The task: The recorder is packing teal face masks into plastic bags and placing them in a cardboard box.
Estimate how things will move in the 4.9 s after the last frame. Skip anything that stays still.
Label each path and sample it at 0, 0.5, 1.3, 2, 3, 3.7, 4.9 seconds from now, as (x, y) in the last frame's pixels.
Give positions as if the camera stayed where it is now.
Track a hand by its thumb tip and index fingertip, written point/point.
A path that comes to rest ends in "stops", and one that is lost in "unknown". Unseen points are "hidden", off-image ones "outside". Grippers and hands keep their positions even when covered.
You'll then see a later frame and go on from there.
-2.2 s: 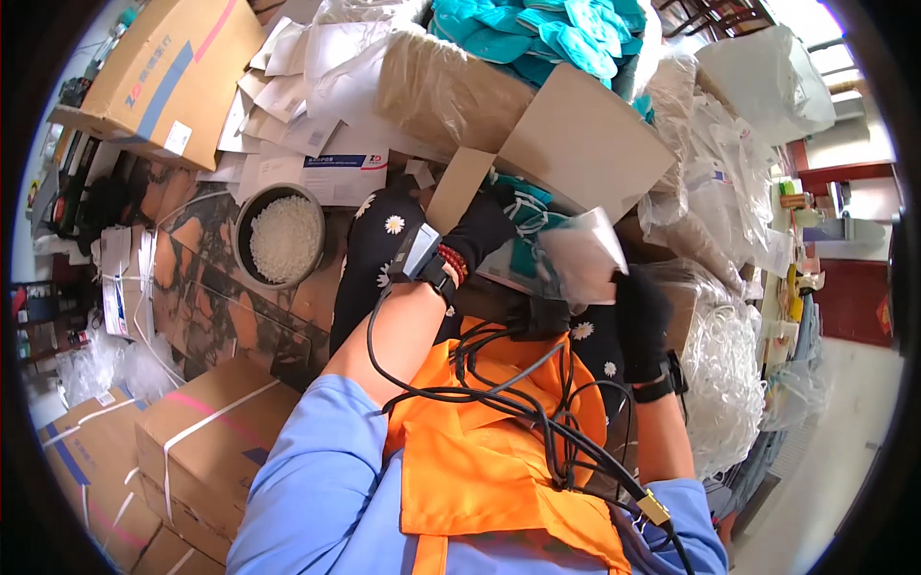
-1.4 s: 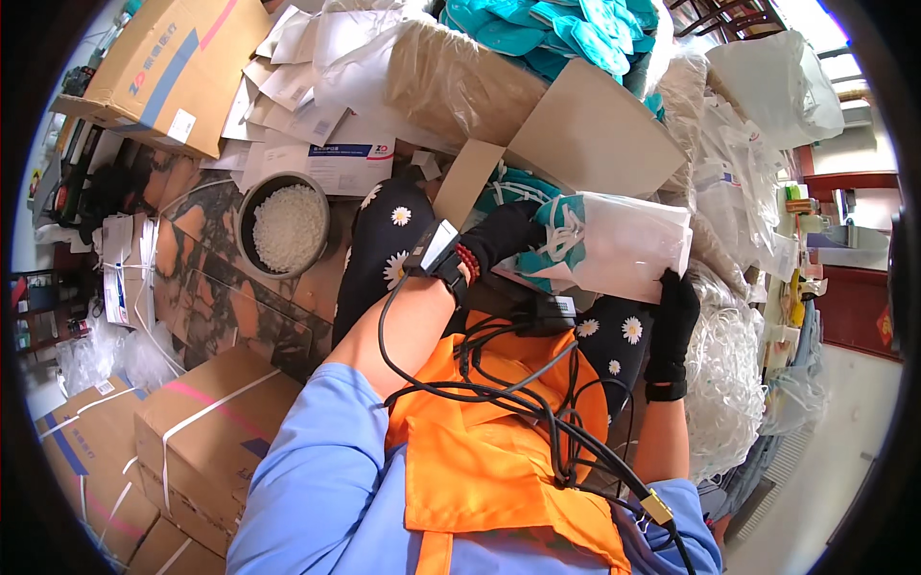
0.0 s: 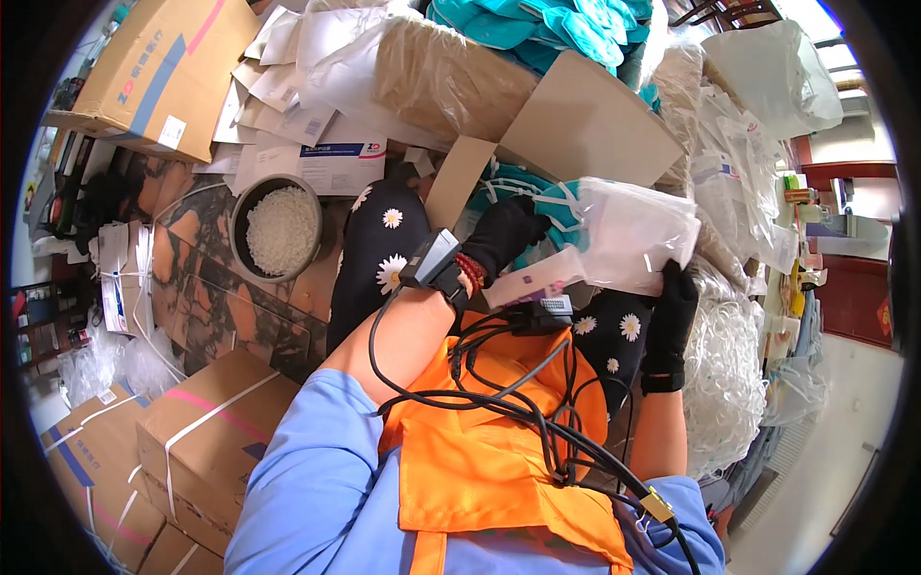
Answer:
bunch of clear plastic bags: (636, 236) (804, 189) hidden hidden hidden hidden hidden
stack of teal masks with white straps: (558, 213) (546, 186) (543, 195) stops
bunch of teal masks in plastic wrappers: hidden (536, 260) (497, 260) (512, 263) (526, 242) (528, 235) (535, 231)
left hand: (541, 228)/(538, 218) (515, 217)/(504, 201) (480, 240)/(477, 225) (494, 230)/(494, 216) (520, 241)/(514, 215) (521, 227)/(514, 203) (550, 246)/(527, 229)
right hand: (671, 266)/(663, 257) (796, 254)/(811, 248) (513, 260)/(510, 250) (506, 240)/(506, 228) (543, 253)/(551, 224) (537, 244)/(542, 224) (533, 246)/(533, 231)

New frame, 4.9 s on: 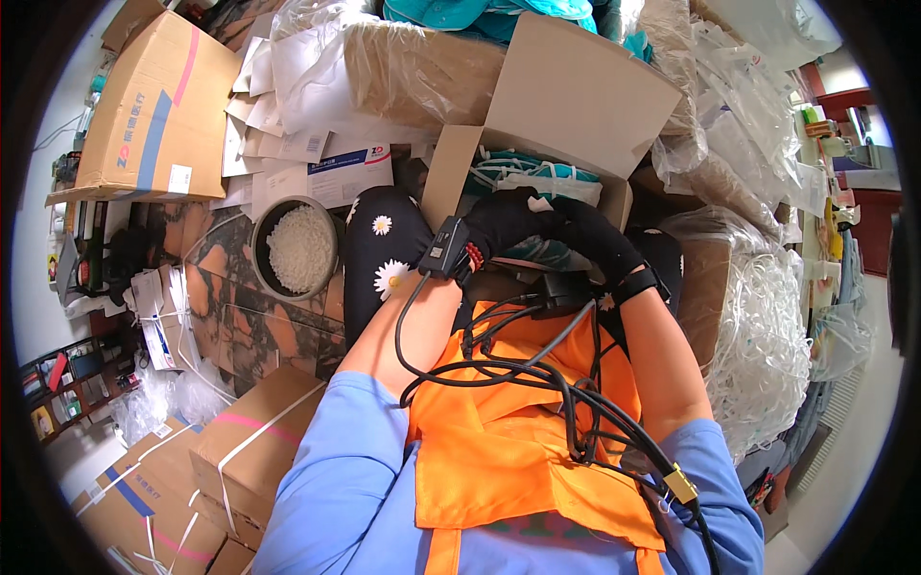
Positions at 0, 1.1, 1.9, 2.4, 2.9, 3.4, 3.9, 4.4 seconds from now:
bunch of teal masks in plastic wrappers: (543, 208) (547, 202) (521, 203) (554, 200) (547, 211) (541, 226) (528, 239) (537, 234)
left hand: (559, 222)/(537, 207) (498, 199)/(498, 187) (483, 222)/(485, 195) (539, 187)/(533, 167) (542, 195)/(535, 179) (543, 186)/(537, 179) (531, 196)/(529, 190) (517, 202)/(512, 190)
right hand: (544, 224)/(542, 208) (546, 273)/(550, 265) (522, 209)/(531, 186) (584, 198)/(591, 177) (559, 192)/(565, 175) (546, 194)/(541, 187) (537, 237)/(540, 233) (533, 276)/(537, 269)

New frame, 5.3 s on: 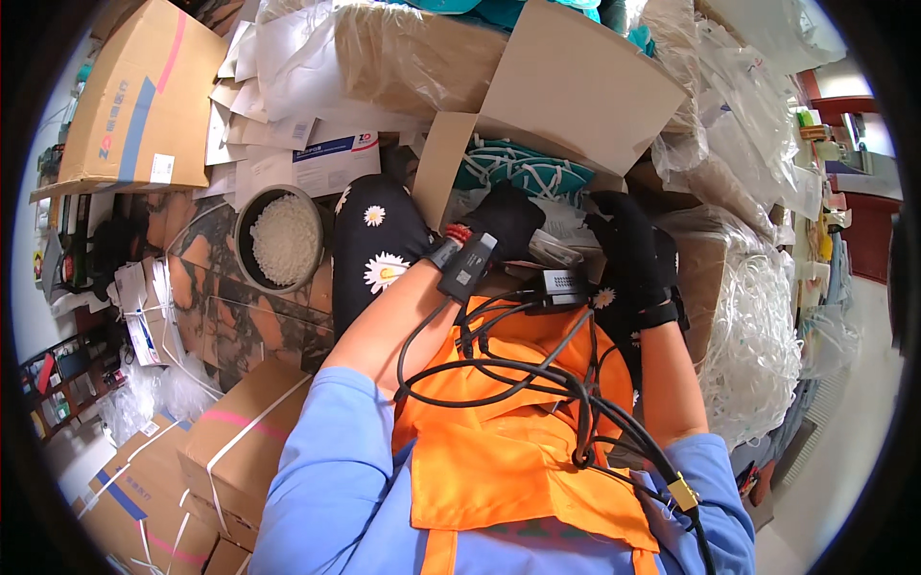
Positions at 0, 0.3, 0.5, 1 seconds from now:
bunch of teal masks in plastic wrappers: (558, 233) (564, 216) (562, 205) (554, 198)
left hand: (527, 243)/(534, 225) (535, 213)/(530, 200) (528, 206)/(530, 179) (528, 195)/(525, 171)
right hand: (595, 220)/(601, 198) (619, 228)/(625, 193) (598, 214)/(616, 170) (587, 235)/(605, 201)

